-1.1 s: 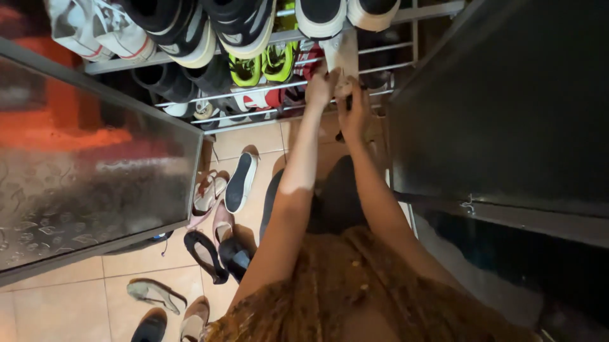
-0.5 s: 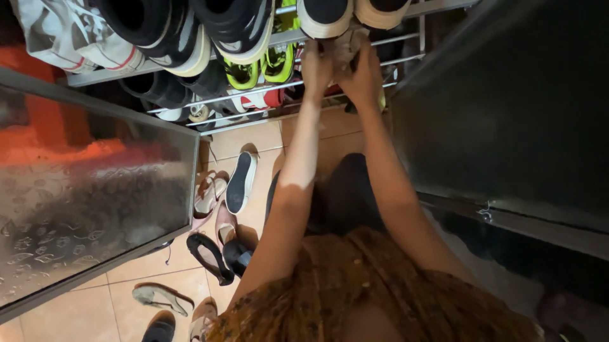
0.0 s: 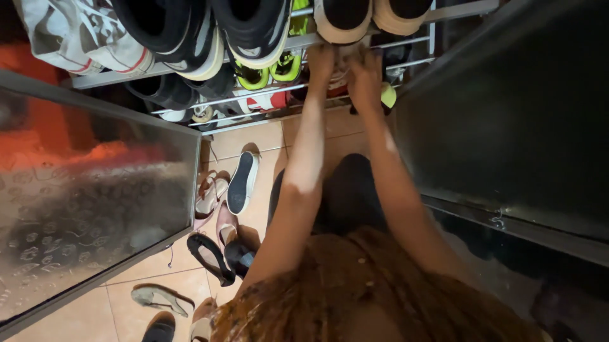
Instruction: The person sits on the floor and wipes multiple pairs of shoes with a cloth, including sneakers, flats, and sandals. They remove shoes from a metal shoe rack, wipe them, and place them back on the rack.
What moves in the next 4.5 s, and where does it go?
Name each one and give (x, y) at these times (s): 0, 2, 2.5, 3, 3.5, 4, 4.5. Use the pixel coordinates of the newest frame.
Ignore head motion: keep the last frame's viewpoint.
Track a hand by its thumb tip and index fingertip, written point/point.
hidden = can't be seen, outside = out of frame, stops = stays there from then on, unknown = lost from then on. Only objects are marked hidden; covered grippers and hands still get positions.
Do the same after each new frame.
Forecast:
yellow-green and grey cloth: (386, 95) (224, 214) (234, 248) (251, 225) (261, 222) (222, 271) (114, 325)
white canvas sneaker with dark sole: (242, 182) (242, 182) (242, 182) (242, 182) (254, 193) (183, 273) outside
left hand: (330, 36)/(329, 38) (178, 241)/(183, 244) (204, 267)/(198, 267) (218, 241)/(213, 241) (230, 239)/(224, 242) (177, 274)/(173, 296) outside
right hand: (353, 70)/(347, 54) (193, 200)/(202, 195) (216, 240)/(213, 239) (231, 226)/(210, 213) (239, 216)/(238, 213) (191, 270)/(174, 270) (126, 340)/outside

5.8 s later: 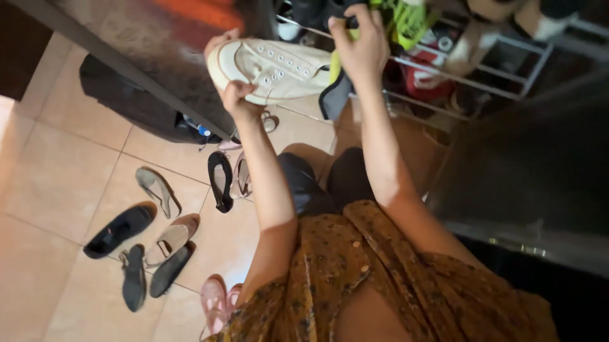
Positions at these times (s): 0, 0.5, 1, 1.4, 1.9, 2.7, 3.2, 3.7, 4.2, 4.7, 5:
yellow-green and grey cloth: (338, 81) (385, 134) (410, 113) (421, 80) (425, 73) (423, 70) (431, 72) (379, 72) (281, 158) (256, 163) (252, 168)
white canvas sneaker with dark sole: (271, 69) (347, 72) (426, 52) (442, 31) (428, 40) (426, 39) (441, 35) (433, 57) stops
left hand: (244, 88)/(224, 38) (326, 34)/(332, 14) (417, 73)/(403, 68) (427, 53)/(414, 53) (429, 42)/(416, 41) (430, 42)/(418, 42) (436, 40)/(430, 34) (366, 42)/(368, 40) (246, 133)/(248, 135) (193, 185)/(201, 191) (191, 181)/(196, 185)
right hand: (334, 24)/(345, 17) (362, 99)/(363, 89) (420, 70)/(419, 68) (443, 38)/(444, 45) (453, 32)/(457, 38) (439, 33)/(448, 36) (460, 34)/(465, 28) (387, 41)/(394, 31) (263, 123)/(261, 117) (248, 137)/(245, 128) (246, 150)/(246, 139)

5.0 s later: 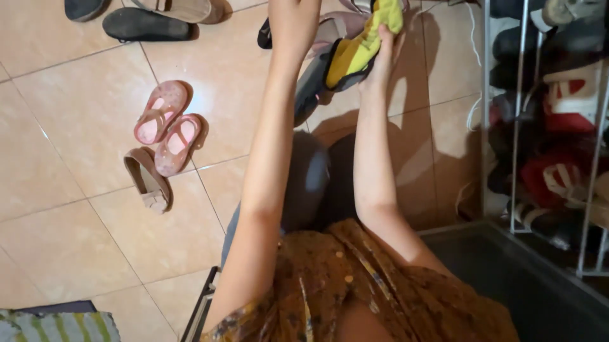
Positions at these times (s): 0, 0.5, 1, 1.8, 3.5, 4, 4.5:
yellow-green and grey cloth: (362, 49) (342, 59) (334, 28) outside hidden hidden hidden
black slip-on shoe: (312, 87) (312, 87) (315, 45) outside hidden hidden hidden
left hand: outside (323, 50)/(314, 37) (323, 70)/(302, 27) outside unknown
right hand: (386, 28)/(395, 13) (350, 47)/(362, 47) (331, 34)/(328, 32) outside unknown

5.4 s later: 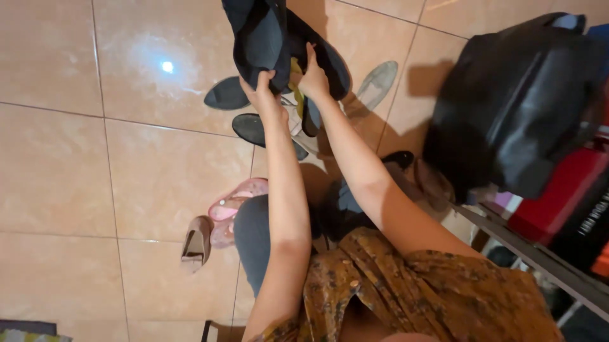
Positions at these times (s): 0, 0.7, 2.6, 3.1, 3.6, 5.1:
yellow-green and grey cloth: (303, 95) (367, 60) hidden hidden hidden hidden
black slip-on shoe: (259, 40) (221, 23) hidden hidden hidden hidden
black slip-on shoe with red tag: (324, 59) (338, 17) hidden hidden hidden hidden
left hand: (269, 73)/(246, 62) (226, 62)/(183, 65) unknown
right hand: (299, 74)/(312, 39) (365, 46)/(373, 31) unknown

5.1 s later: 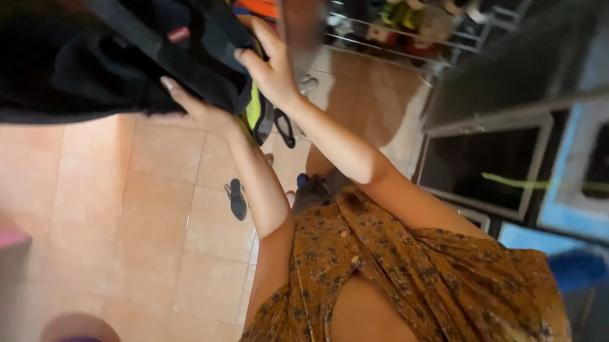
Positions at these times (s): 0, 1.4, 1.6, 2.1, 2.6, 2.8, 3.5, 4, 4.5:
yellow-green and grey cloth: (255, 112) (443, 77) (444, 84) (456, 79) (465, 67) (469, 60) (447, 67) (475, 49) (480, 48)
black slip-on shoe: (105, 81) (404, 37) (409, 52) (430, 56) (436, 55) (440, 49) (460, 41) (466, 37) (468, 38)
black slip-on shoe with red tag: (186, 43) (452, 26) (446, 39) (459, 50) (462, 49) (468, 43) (475, 43) stops
left hand: (167, 84)/(144, 99) (400, 64)/(388, 50) (403, 72)/(394, 58) (420, 71)/(418, 61) (427, 59)/(430, 49) (428, 50)/(431, 49) (463, 26)/(461, 21) (465, 31)/(464, 26) (469, 33)/(467, 34)
right hand: (240, 54)/(234, 19) (449, 63)/(462, 55) (446, 72)/(458, 66) (450, 77)/(459, 74) (458, 61)/(470, 64) (462, 53)/(474, 57) (461, 55)/(474, 57) (469, 43)/(483, 47) (470, 46)/(483, 48)

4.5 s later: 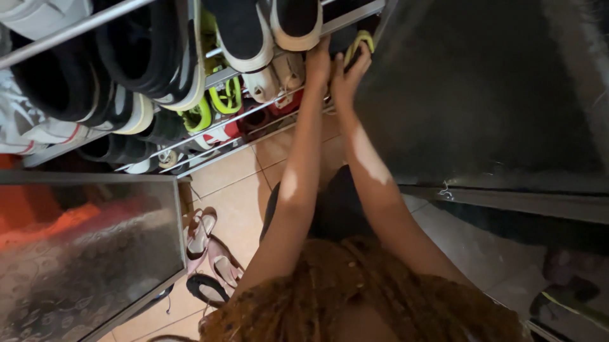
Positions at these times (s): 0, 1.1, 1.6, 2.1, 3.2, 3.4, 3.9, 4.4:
yellow-green and grey cloth: (358, 46) (193, 195) (168, 307) outside (238, 273) (235, 269) (234, 279) outside
pink pointed slingback shoe: (224, 263) (224, 263) (224, 263) (224, 263) (224, 263) (242, 270) (243, 291) outside
pink pointed slingback shoe: (199, 237) (199, 237) (199, 237) (199, 237) (199, 237) (199, 237) (211, 255) (172, 331)
left hand: (324, 33)/(327, 33) (142, 234)/(149, 229) outside outside (244, 293)/(233, 304) (249, 290)/(240, 297) (244, 306)/(247, 314) outside
right hand: (340, 53)/(363, 41) (187, 185)/(203, 145) (141, 293)/(131, 267) outside (229, 271)/(216, 270) (220, 264)/(203, 261) (219, 278)/(210, 275) outside

